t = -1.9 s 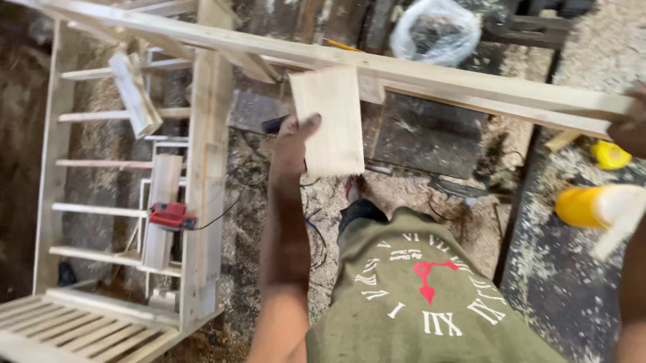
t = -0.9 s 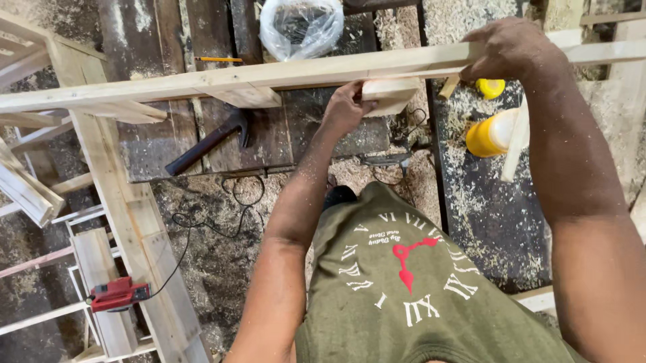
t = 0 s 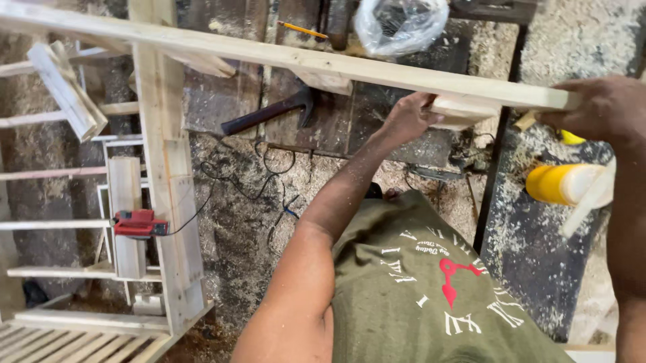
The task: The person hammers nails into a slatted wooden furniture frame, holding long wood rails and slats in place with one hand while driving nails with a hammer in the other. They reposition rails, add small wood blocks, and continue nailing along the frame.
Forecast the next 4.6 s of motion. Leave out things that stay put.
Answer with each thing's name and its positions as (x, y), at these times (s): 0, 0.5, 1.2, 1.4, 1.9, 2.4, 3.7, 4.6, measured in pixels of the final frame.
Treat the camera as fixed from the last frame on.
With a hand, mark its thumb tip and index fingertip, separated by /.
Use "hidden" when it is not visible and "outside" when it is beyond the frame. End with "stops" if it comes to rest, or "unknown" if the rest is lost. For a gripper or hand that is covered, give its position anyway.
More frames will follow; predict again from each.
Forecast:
short pale wooden slat block: (463, 112) (463, 110) (427, 110) (434, 109) stops
long pale wooden rail: (308, 61) (308, 60) (339, 72) (344, 69) (348, 66) (349, 72) (352, 69) (355, 73)
left hand: (446, 116)/(443, 91) (450, 114)/(442, 92) (420, 109)/(405, 89) (427, 110)/(416, 92) (428, 111)/(419, 93) (427, 112)/(414, 90) (428, 107)/(423, 96) (429, 108)/(426, 97)
right hand: (537, 120)/(546, 95) (533, 119)/(540, 94) (485, 121)/(486, 92) (492, 114)/(488, 85) (478, 120)/(488, 86) (472, 124)/(488, 88) (476, 120)/(488, 88) (471, 126)/(490, 90)

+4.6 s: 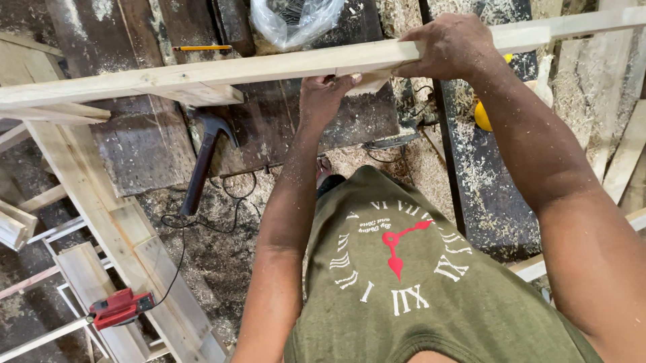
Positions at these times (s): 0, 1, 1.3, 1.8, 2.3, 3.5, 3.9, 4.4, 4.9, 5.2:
long pale wooden rail: (271, 68) (268, 71) (268, 71) (270, 71) (271, 70) (181, 65) (151, 63) stops
left hand: (357, 76)/(349, 66) (335, 74)/(323, 57) (328, 77)/(325, 58) (339, 82)/(333, 55) (357, 82)/(349, 59) (302, 13)/(301, 9) outside outside outside (220, 110)/(206, 106)
right hand: (402, 80)/(406, 38) (392, 85)/(398, 43) (391, 84)/(396, 45) (393, 82)/(398, 46) (396, 27)/(392, 38) (384, 48)/(386, 38) (396, 7)/outside outside (403, 5)/outside (400, 14)/(399, 5)

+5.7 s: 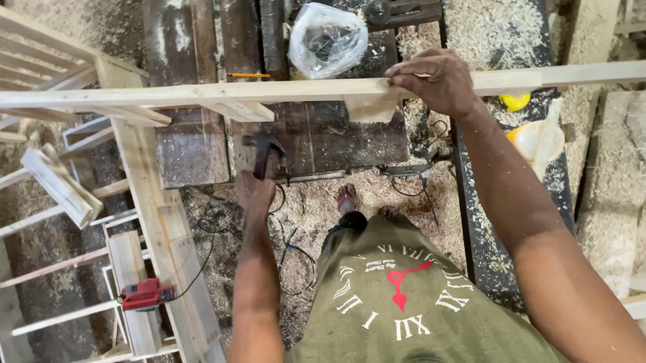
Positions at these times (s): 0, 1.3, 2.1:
dark-handled claw hammer: (260, 166) (357, 76) (350, 102)
left hand: (268, 180)/(255, 177) (350, 113)/(336, 103) (347, 132)/(331, 130)
right hand: (393, 80)/(391, 73) (388, 86)/(392, 81) (393, 104)/(404, 91)

